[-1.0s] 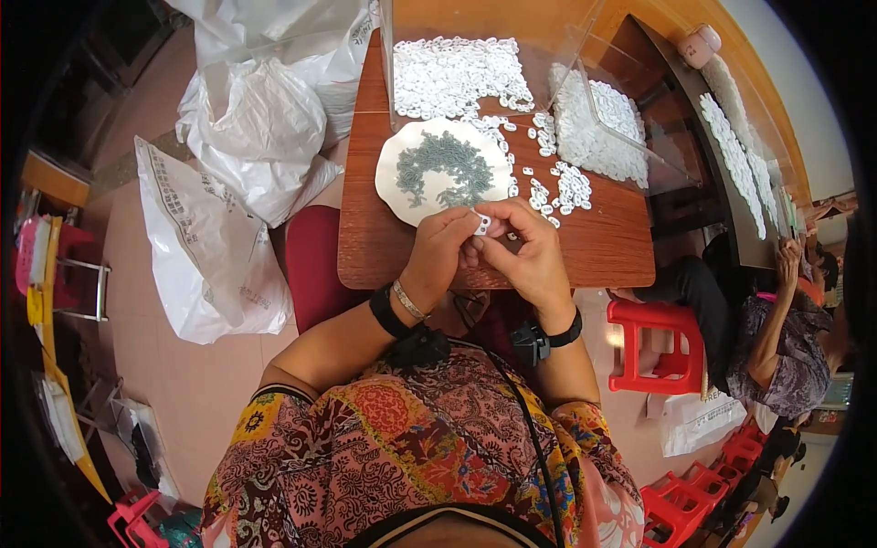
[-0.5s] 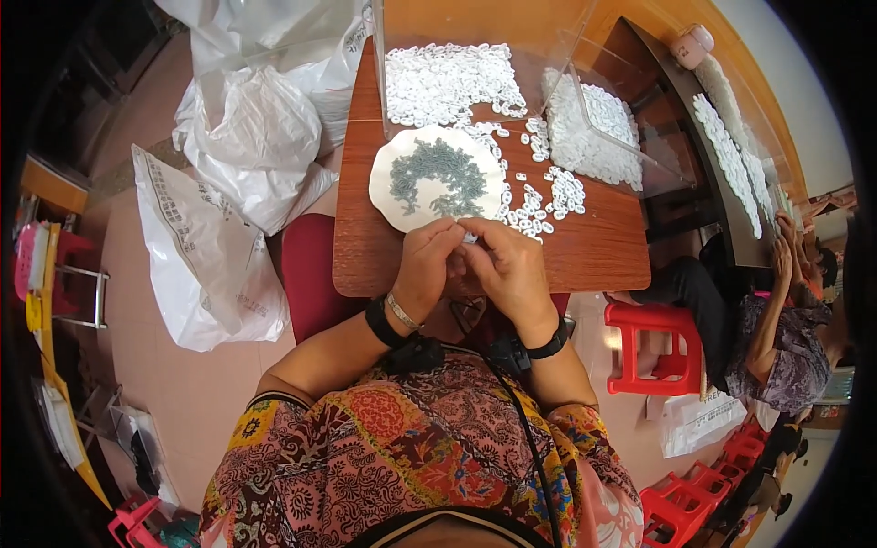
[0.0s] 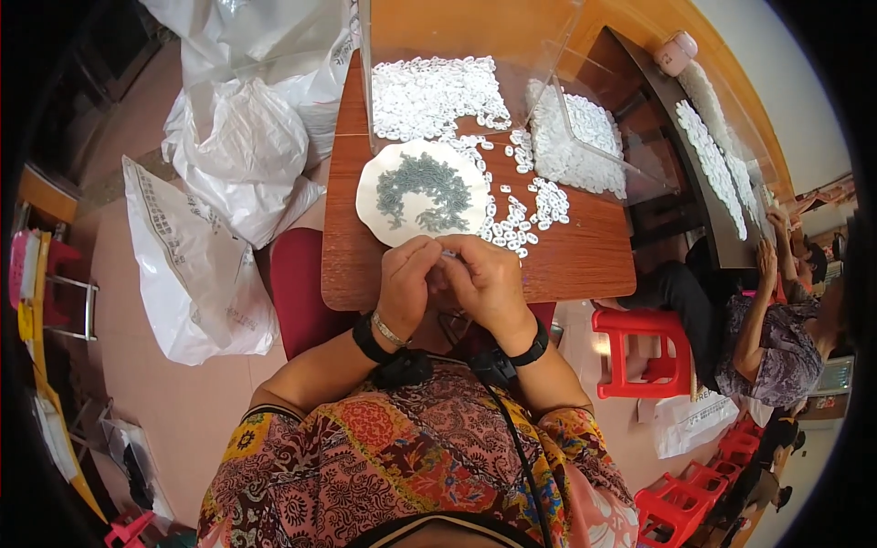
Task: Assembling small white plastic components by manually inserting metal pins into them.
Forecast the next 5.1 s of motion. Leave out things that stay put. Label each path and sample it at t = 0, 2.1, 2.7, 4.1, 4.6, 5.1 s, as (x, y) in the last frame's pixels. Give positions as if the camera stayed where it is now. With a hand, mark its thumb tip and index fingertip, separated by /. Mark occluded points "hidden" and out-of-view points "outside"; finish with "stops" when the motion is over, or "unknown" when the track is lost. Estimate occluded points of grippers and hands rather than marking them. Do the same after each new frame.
small grey metal pins: hidden hidden hidden (438, 182) (456, 181) (467, 197)
left hand: (432, 243)/(445, 263) (394, 230)/(403, 257) (377, 214)/(385, 240) (417, 199)/(418, 209) (439, 203)/(439, 219) (453, 215)/(450, 234)
right hand: (446, 259)/(442, 243) (427, 200)/(424, 190) (434, 193)/(437, 192) (444, 181)/(442, 189) (461, 176)/(455, 190) (475, 192)/(470, 209)

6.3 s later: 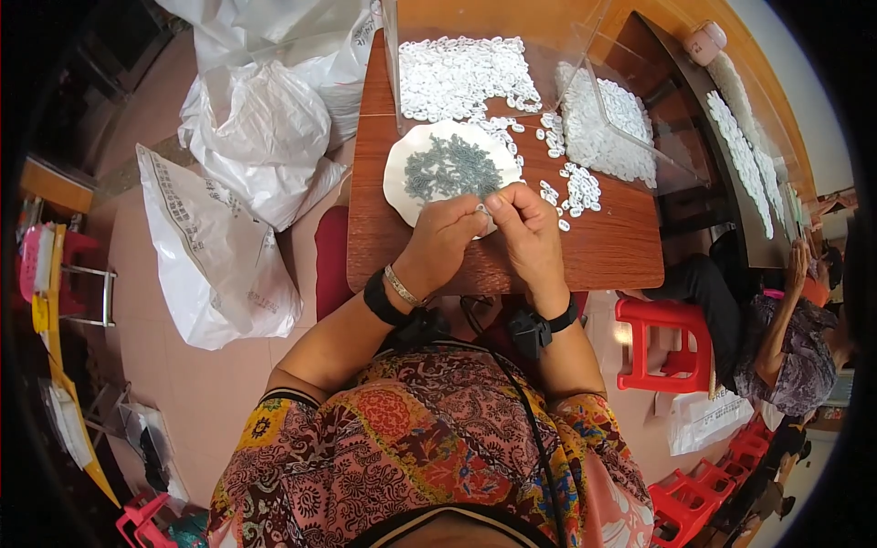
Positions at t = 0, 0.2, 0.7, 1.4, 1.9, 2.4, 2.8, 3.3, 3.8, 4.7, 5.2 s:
white plastic base piece: (481, 208) (477, 209) (473, 221) (472, 217) (476, 219) (450, 211) (445, 216) (452, 214) (497, 198) (496, 205) (496, 208)
white oval plastic cover: hidden hidden hidden hidden hidden hidden hidden (542, 158) (544, 183) (510, 195) (501, 202)
left hand: (483, 214)/(476, 233) (479, 215)/(475, 236) (472, 226)/(470, 248) (473, 225)/(468, 244) (474, 226)/(468, 244) (448, 218)/(448, 242) (443, 225)/(443, 246) (454, 221)/(456, 244) (496, 208)/(496, 230) unknown
right hand: (490, 199)/(489, 215) (489, 200)/(486, 215) (482, 218)/(481, 225) (487, 215)/(487, 217) (488, 215)/(491, 218) (561, 155)/(559, 152) (552, 150)/(551, 153) (546, 163)/(542, 158) (555, 187)/(547, 175) (521, 198)/(514, 187) (511, 208)/(502, 195)

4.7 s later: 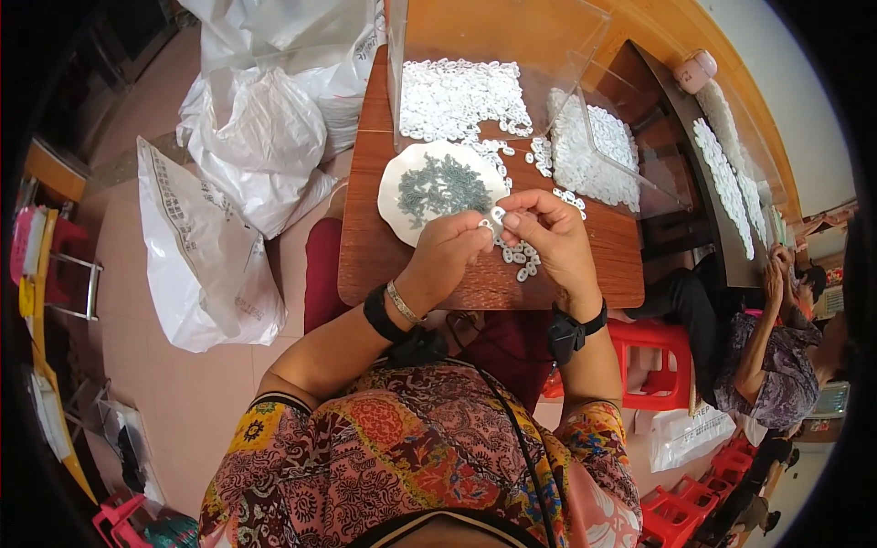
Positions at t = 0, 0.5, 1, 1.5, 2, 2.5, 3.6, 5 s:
white plastic base piece: (485, 224) (484, 227) (483, 225) (481, 231) (474, 236) (479, 230) (488, 242) hidden
white oval plastic cover: (499, 215) (490, 222) (486, 219) (483, 226) (474, 235) (479, 227) (488, 239) hidden
right hand: (509, 218)/(502, 208) (499, 228)/(491, 215) (485, 242)/(486, 209) (480, 245)/(481, 216) (474, 241)/(473, 224) (477, 240)/(474, 214) (488, 252)/(490, 226) (553, 195)/(548, 189)

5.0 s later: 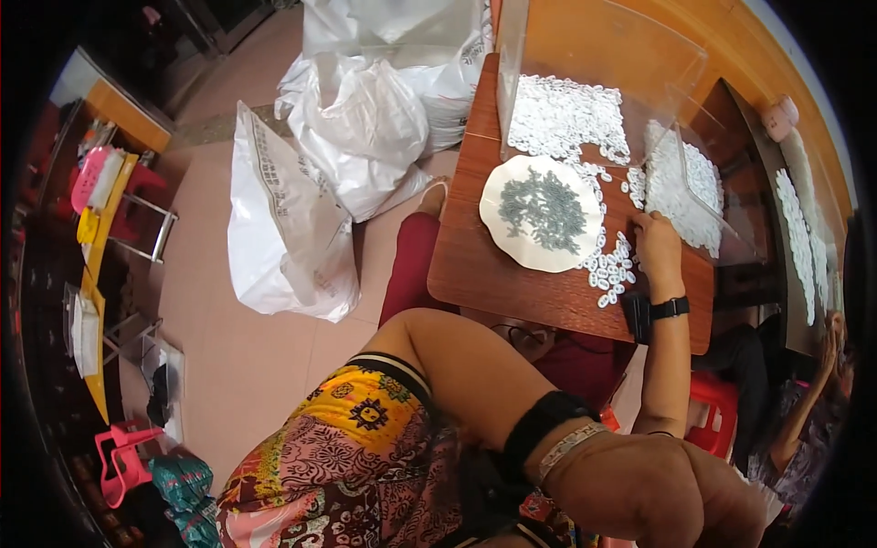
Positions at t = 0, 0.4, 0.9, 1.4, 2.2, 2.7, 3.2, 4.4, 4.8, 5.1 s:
white plastic base piece: hidden hidden hidden (560, 262) (508, 232) (526, 226) (550, 233) (522, 245) stops
right hand: (642, 228)/(638, 222) (642, 231)/(639, 223) (638, 235)/(638, 232) (567, 267)/(566, 259) (563, 215)/(566, 219) (561, 214)/(565, 215) (571, 225)/(565, 228) (600, 232)/(598, 231) (631, 234)/(633, 234) (661, 246)/(663, 243)

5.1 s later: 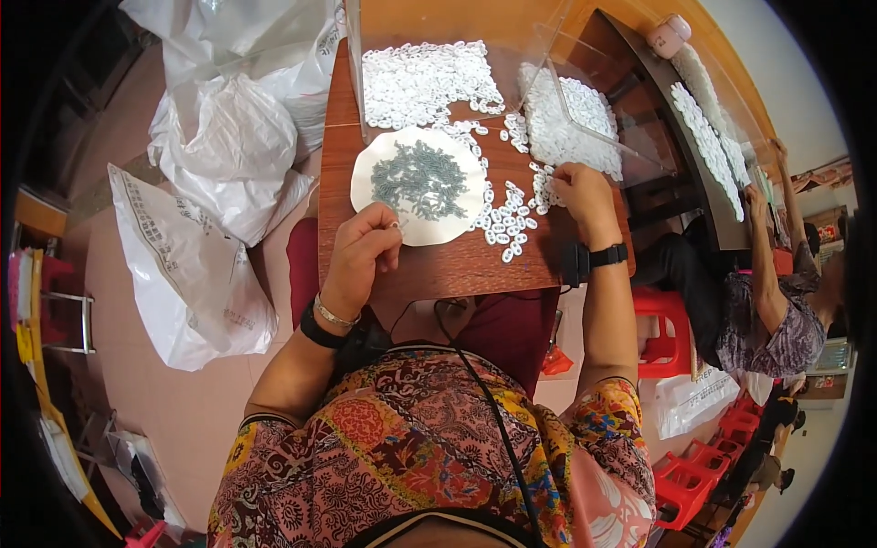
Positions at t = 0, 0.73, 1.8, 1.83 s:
white plastic base piece: (396, 225) (412, 235) (459, 226) (459, 226)
white oval plastic cover: hidden (513, 189) (470, 222) (470, 222)
left hand: (394, 231)/(393, 240) (409, 240)/(407, 248) (453, 229)/(460, 234) (452, 228)/(459, 234)
right hand: (555, 183)/(557, 179) (520, 198)/(523, 193) (482, 227)/(476, 214) (482, 227)/(476, 215)

